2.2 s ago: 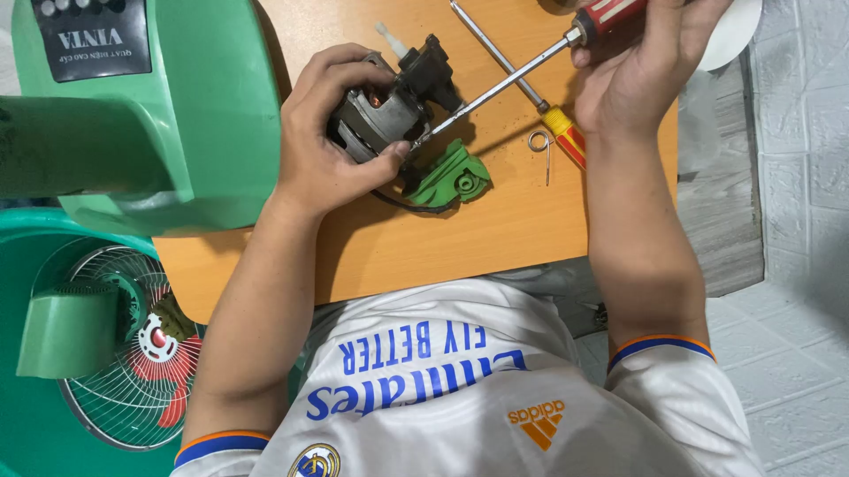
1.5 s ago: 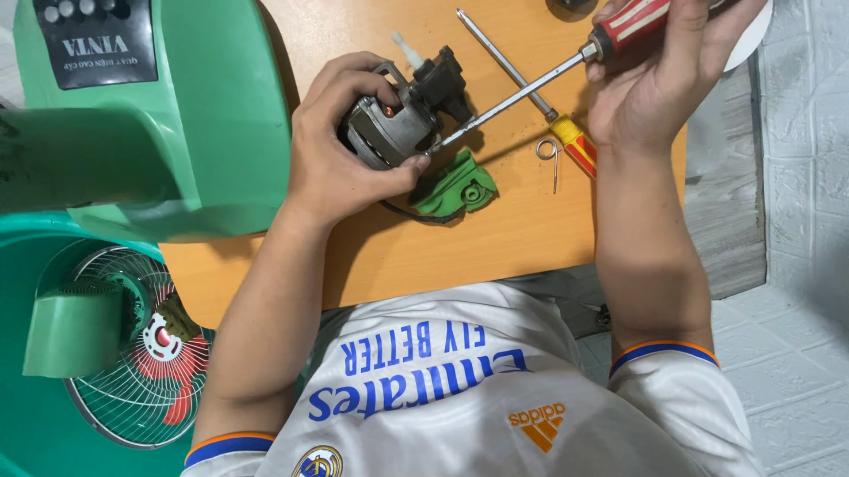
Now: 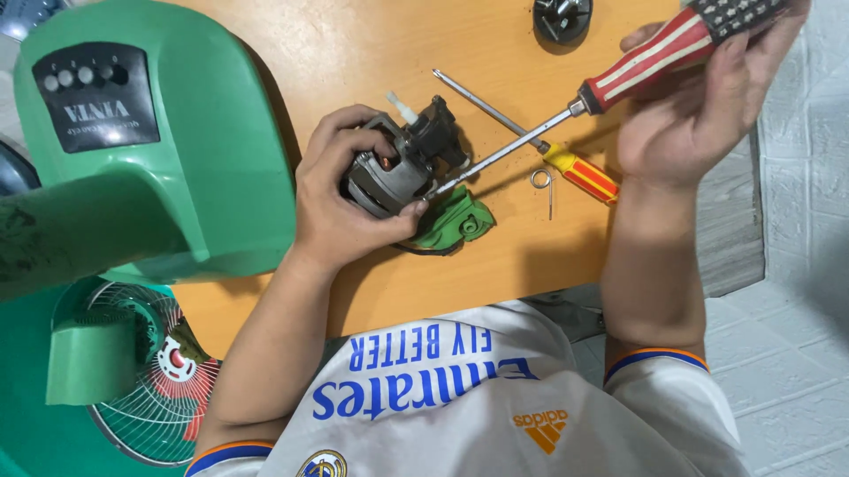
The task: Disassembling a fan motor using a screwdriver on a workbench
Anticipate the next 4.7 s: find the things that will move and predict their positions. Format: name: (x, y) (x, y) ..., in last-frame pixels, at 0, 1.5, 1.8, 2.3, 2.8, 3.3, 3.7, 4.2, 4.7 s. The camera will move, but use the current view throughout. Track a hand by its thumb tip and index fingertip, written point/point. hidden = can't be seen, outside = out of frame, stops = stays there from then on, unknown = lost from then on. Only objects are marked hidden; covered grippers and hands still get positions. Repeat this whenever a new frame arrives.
screwdriver with American flag handle: (578, 106) (594, 119) (595, 103) (594, 90) (604, 85) (593, 86) (598, 88) (603, 92) (603, 92)
left hand: (417, 198)/(389, 159) (413, 184)/(393, 150) stops
right hand: (730, 38)/outside (770, 41)/outside (750, 30)/outside (756, 45)/outside (796, 25)/outside (751, 16)/outside (772, 26)/outside (784, 34)/outside (774, 37)/outside

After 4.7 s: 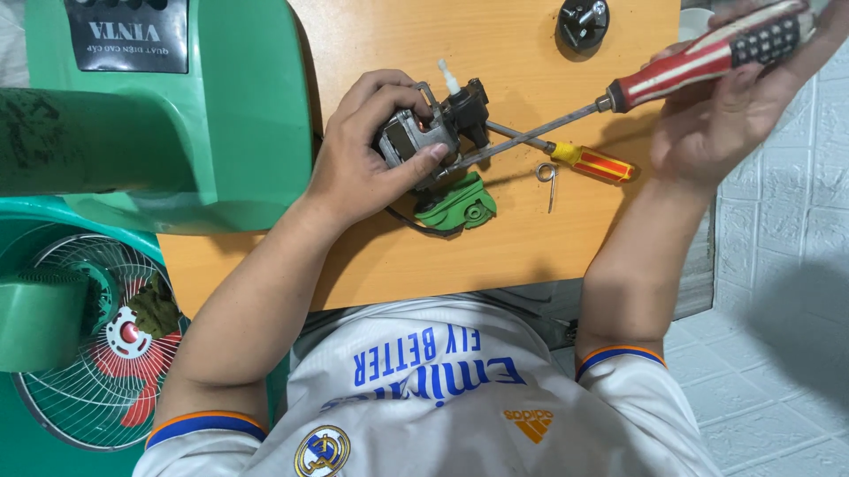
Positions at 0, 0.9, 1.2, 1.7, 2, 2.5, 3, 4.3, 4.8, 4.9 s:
right hand: (759, 66)/(812, 1) (748, 71)/(805, 7) (749, 77)/(813, 8) (771, 76)/(809, 4) (782, 76)/outside (784, 82)/outside (767, 75)/outside (768, 70)/outside (774, 95)/(813, 12) (769, 104)/(816, 16)

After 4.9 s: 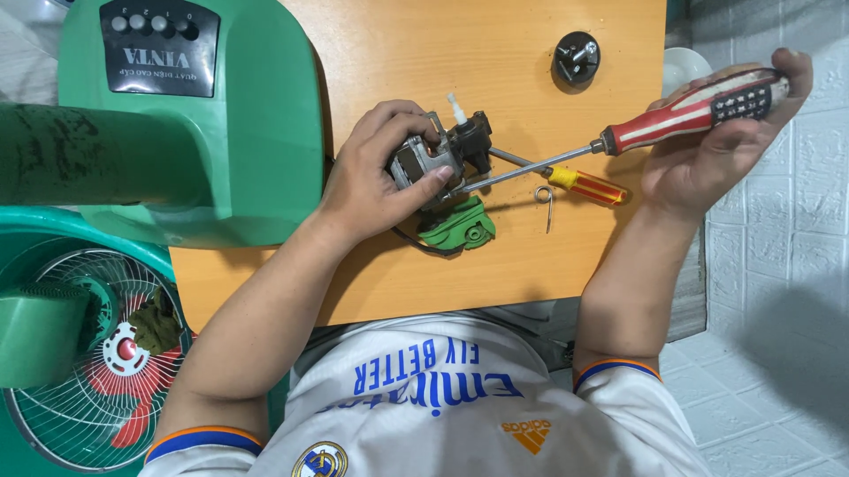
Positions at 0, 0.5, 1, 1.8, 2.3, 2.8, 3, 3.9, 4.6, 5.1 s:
right hand: (745, 134)/(781, 59) (735, 118)/(793, 47) (731, 118)/(785, 44) (730, 120)/(790, 48) (744, 133)/(787, 63) (743, 126)/(773, 67) (742, 138)/(780, 79) (733, 129)/(778, 50) (739, 118)/(787, 48) (734, 118)/(774, 53)

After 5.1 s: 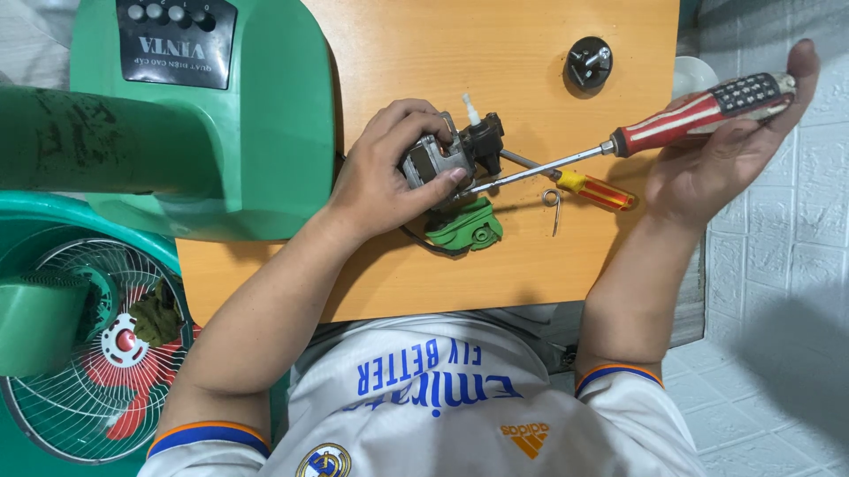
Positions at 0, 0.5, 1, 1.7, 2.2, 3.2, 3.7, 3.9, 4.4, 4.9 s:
right hand: (747, 126)/(788, 64) (762, 119)/(780, 65) (749, 117)/(780, 71) (740, 126)/(831, 57) (758, 128)/(787, 58) (751, 135)/(806, 69) (753, 118)/(803, 64) (759, 113)/(754, 77) (750, 139)/(767, 83) (769, 134)/(781, 75)

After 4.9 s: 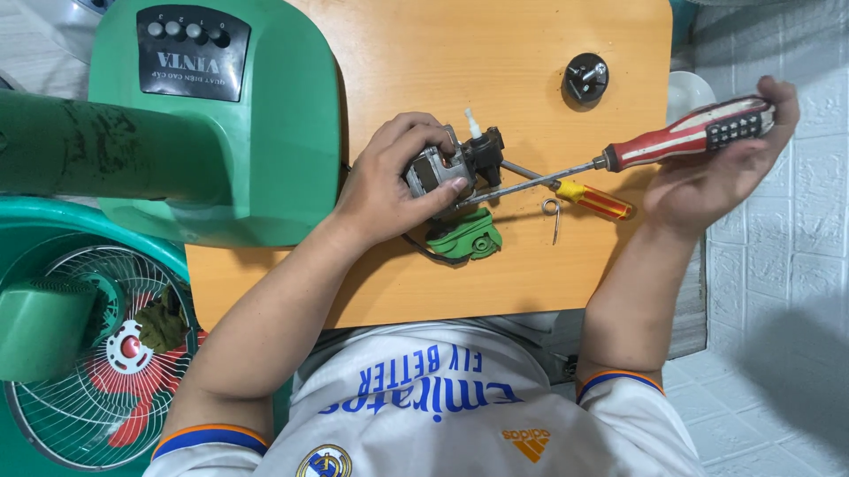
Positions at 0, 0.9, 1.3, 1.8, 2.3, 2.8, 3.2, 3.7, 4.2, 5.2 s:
right hand: (758, 145)/(768, 89) (768, 170)/(752, 121) (764, 151)/(777, 109) (740, 147)/(792, 98) (724, 141)/(785, 81) (727, 150)/(756, 93) (731, 154)/(779, 94) (737, 152)/(791, 74) (739, 157)/(794, 87) (741, 143)/(746, 109)

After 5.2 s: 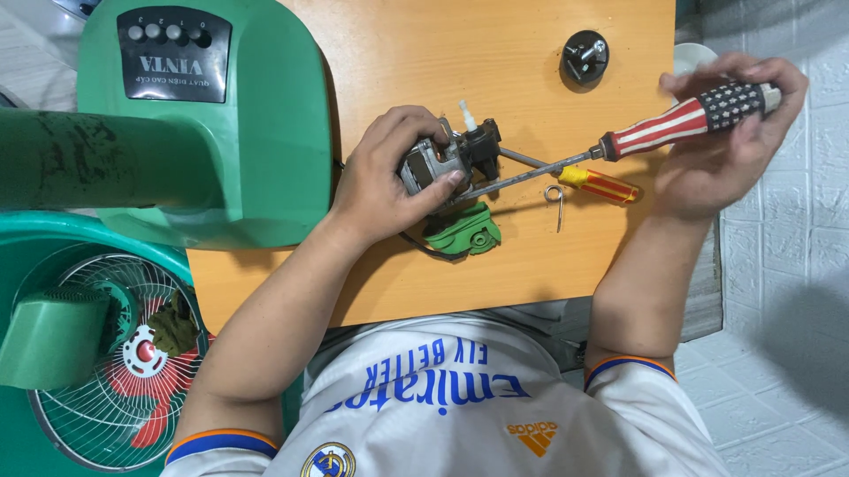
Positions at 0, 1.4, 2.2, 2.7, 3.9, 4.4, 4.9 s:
screwdriver with American flag handle: (602, 150) (721, 95) (723, 98) (636, 131) (625, 146) (618, 147) (616, 146)
left hand: (456, 172)/(443, 145) (455, 173)/(443, 141) (459, 179)/(443, 135) (466, 201)/(447, 169) (426, 164)/(438, 154) (430, 182)/(419, 176) (426, 178)/(419, 178)
right hand: (747, 118)/(752, 80) outside outside (777, 121)/(805, 92) (763, 139)/(793, 107) (750, 135)/(778, 106) (750, 131)/(778, 105)

